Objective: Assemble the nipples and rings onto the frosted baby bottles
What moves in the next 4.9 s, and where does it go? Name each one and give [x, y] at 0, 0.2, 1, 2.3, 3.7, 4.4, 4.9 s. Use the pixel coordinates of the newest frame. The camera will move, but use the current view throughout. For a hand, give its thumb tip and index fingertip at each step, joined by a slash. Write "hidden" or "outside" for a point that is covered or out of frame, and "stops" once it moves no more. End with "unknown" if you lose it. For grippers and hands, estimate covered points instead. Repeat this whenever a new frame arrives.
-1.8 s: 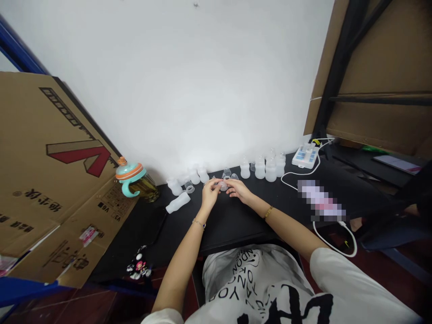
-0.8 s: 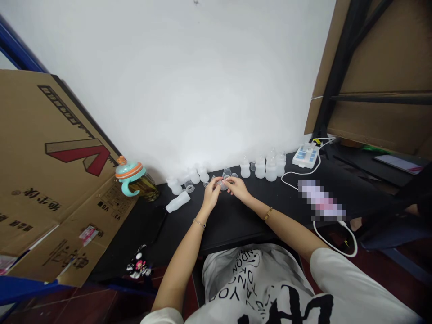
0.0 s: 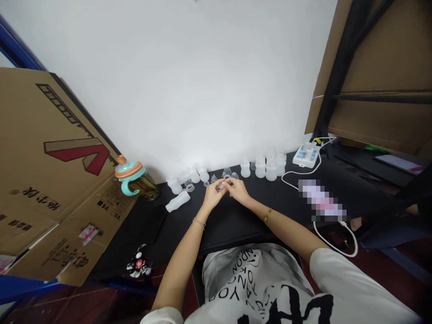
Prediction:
clear bottle ring with silicone nipple: [222, 185] [222, 185] [223, 189] [225, 192] stops
left hand: [228, 187]/[227, 180] [228, 187]/[227, 180] [223, 193]/[227, 186] [230, 197]/[227, 191] [218, 192]/[217, 194] [204, 188]/[205, 182] [191, 193]/[192, 186]
right hand: [223, 183]/[223, 185] [222, 183]/[222, 185] [221, 190]/[220, 189] [240, 170]/[236, 168] [229, 189]/[231, 193] stops

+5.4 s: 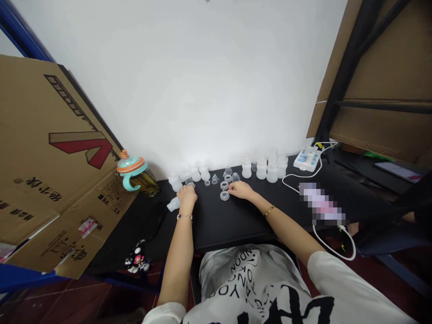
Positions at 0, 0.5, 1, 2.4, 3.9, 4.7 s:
frosted baby bottle: [177, 202] [202, 190] [207, 185] [217, 180] [213, 179] [216, 185]
left hand: [191, 194]/[194, 188] [208, 181]/[206, 179] [205, 176]/[203, 174] [217, 180]/[213, 176] [217, 178]/[212, 174] [220, 189]/[216, 180]
right hand: [230, 191]/[231, 193] [229, 191]/[230, 193] [229, 192]/[229, 193] [226, 177]/[225, 177] [224, 199]/[224, 192] [226, 197]/[225, 189]

